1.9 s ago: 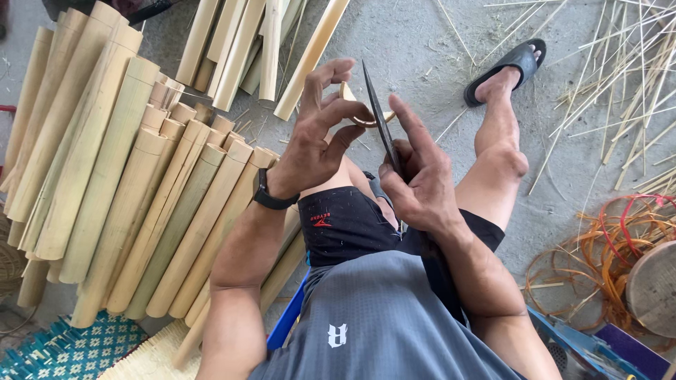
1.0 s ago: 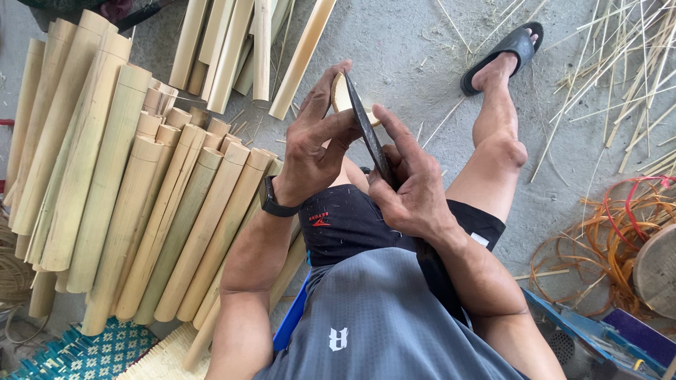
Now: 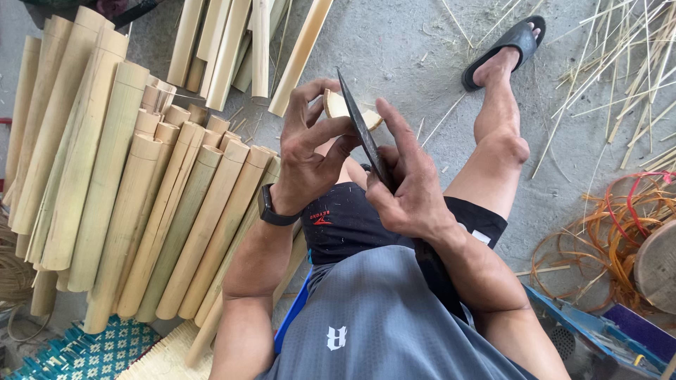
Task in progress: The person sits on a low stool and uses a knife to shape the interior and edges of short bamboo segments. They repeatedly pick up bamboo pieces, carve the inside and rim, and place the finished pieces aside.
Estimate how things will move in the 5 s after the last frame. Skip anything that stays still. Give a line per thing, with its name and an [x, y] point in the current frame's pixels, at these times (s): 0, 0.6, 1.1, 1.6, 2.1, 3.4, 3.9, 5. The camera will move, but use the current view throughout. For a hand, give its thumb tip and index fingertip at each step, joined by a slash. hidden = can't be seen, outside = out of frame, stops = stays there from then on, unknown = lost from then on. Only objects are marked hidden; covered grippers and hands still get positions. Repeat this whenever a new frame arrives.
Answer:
split half bamboo segment: [349, 111] [342, 116] [354, 123] [353, 124] [346, 113] [364, 111] [370, 117] [375, 113]
left hand: [362, 137]/[361, 124] [360, 139]/[355, 125] [357, 142]/[359, 128] [350, 145]/[358, 130] [356, 131]/[351, 118] [357, 133]/[352, 122] [360, 145]/[367, 131] [369, 142]/[365, 129]
right hand: [376, 178]/[390, 101] [371, 178]/[368, 104] [372, 181]/[396, 102] [377, 194]/[395, 111] [368, 161]/[380, 85] [378, 158]/[396, 88] [376, 175]/[405, 97] [375, 148]/[401, 83]

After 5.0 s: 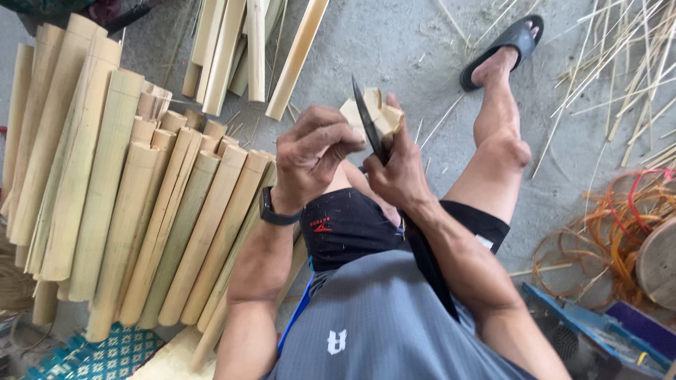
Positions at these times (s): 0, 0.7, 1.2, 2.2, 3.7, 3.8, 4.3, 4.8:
long dark knife: [379, 152] [366, 159] [369, 162] [369, 156] [364, 153] [364, 154] [372, 150] [367, 157]
left hand: [365, 143]/[359, 130] [358, 140]/[356, 126] [355, 146]/[354, 136] [356, 138]/[357, 122] [354, 135]/[351, 123] [353, 136]/[350, 124] [357, 127]/[349, 121] [357, 134]/[355, 123]
right hand: [371, 147]/[396, 81] [365, 178]/[402, 98] [375, 187]/[400, 99] [374, 181]/[402, 96] [373, 181]/[399, 95] [371, 180]/[399, 94] [372, 167]/[392, 83] [377, 186]/[409, 93]

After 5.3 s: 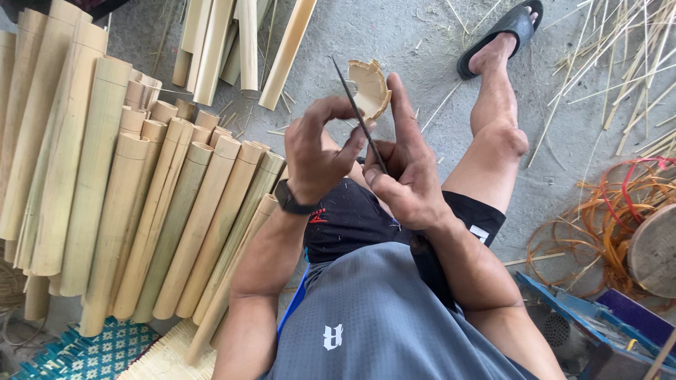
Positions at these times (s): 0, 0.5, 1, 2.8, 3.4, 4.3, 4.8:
long dark knife: [373, 146] [366, 142] [393, 139] [456, 162] [458, 163] [462, 157] [456, 179]
split half bamboo segment: [369, 90] [356, 80] [249, 89] hidden hidden [252, 23] [252, 23]
round hollow bamboo tube: hidden hidden hidden hidden hidden [181, 145] [140, 112]
left hand: [364, 123]/[357, 108] [340, 122]/[334, 102] [230, 135]/[215, 125] unknown
right hand: [377, 176]/[402, 78] [366, 158]/[375, 81] [376, 128]/[391, 84] [450, 136]/[452, 124] [449, 134]/[446, 128] [449, 134]/[452, 118] [446, 137]/[447, 113]

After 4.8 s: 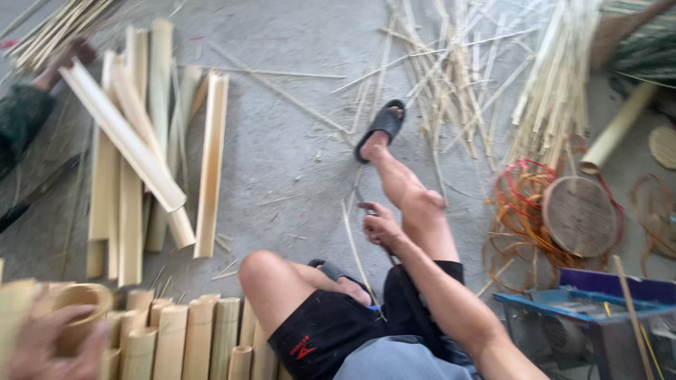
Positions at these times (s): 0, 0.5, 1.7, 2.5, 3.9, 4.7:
long dark knife: [391, 251] [413, 246] [329, 246] [342, 251] [372, 256] [331, 254]
round hollow bamboo tube: [76, 322] [150, 196] [256, 196] [249, 183] [251, 200] [288, 207]
left hand: [124, 321]/[100, 308] [132, 201]/[87, 207] [277, 181]/[266, 176] [272, 185]/[255, 195] [247, 211]/[233, 192] [303, 234]/[287, 227]
right hand: [365, 222]/[358, 204] [393, 228]/[387, 189] [311, 234]/[306, 201] [305, 223]/[308, 215] [378, 253]/[382, 266] [328, 283]/[325, 201]

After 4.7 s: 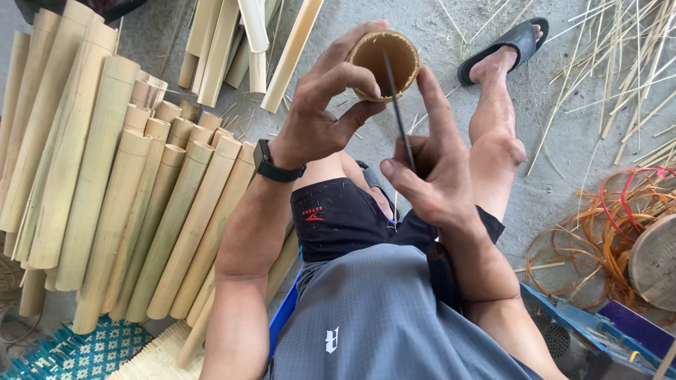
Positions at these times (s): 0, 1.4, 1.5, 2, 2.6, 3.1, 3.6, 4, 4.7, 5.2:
long dark knife: [407, 142] [396, 138] [395, 134] [396, 144] [395, 140] [388, 136] [390, 146] [397, 128] [390, 162] [414, 158]
round hollow bamboo tube: [384, 66] [388, 76] [388, 73] [383, 83] [375, 72] [381, 78] [374, 79] [380, 55] [379, 97] [408, 105]
left hand: [385, 108]/[374, 89] [390, 113]/[386, 95] [389, 114]/[388, 94] [389, 123]/[380, 106] [374, 114]/[369, 97] [380, 118]/[383, 101] [371, 112]/[363, 101] [374, 97]/[371, 84] [381, 124]/[376, 109] [410, 144]/[405, 136]
right hand: [389, 171]/[428, 78] [399, 170]/[441, 74] [398, 165]/[440, 64] [397, 176]/[434, 65] [398, 173]/[424, 83] [392, 177]/[434, 74] [388, 168]/[420, 70] [399, 156]/[418, 76] [394, 184]/[428, 83] [403, 172]/[408, 126]

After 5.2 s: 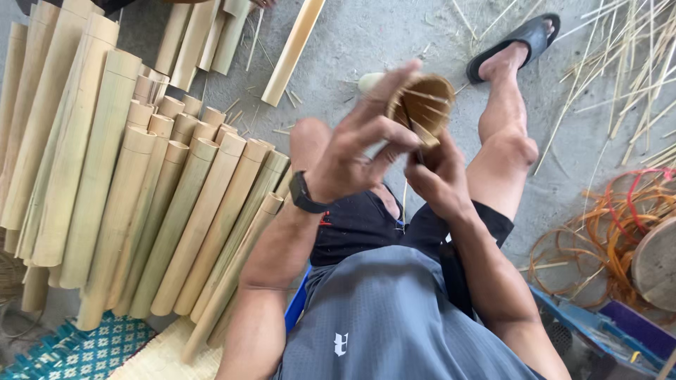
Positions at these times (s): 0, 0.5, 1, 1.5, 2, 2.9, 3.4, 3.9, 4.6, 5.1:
long dark knife: [420, 158] [399, 138] [390, 138] [391, 142] [398, 150] [395, 146] [399, 141] [389, 147] [391, 140] [391, 145]
round hollow bamboo tube: [417, 106] [391, 78] [383, 78] [383, 77] [387, 82] [379, 78] [372, 69] [375, 81] [369, 73] [375, 80]
left hand: [418, 145]/[414, 137] [392, 118]/[393, 101] [383, 117]/[383, 100] [391, 120]/[385, 109] [388, 127]/[386, 112] [384, 121]/[373, 107] [372, 114]/[369, 103] [379, 116]/[380, 101] [375, 114]/[368, 101] [384, 120]/[379, 104]
right hand: [409, 172]/[414, 125] [401, 168]/[441, 75] [394, 167]/[431, 76] [382, 138]/[390, 85] [401, 178]/[433, 80] [396, 177]/[424, 79] [396, 172]/[417, 82] [391, 169]/[423, 79] [391, 157]/[405, 88] [395, 170]/[424, 79]

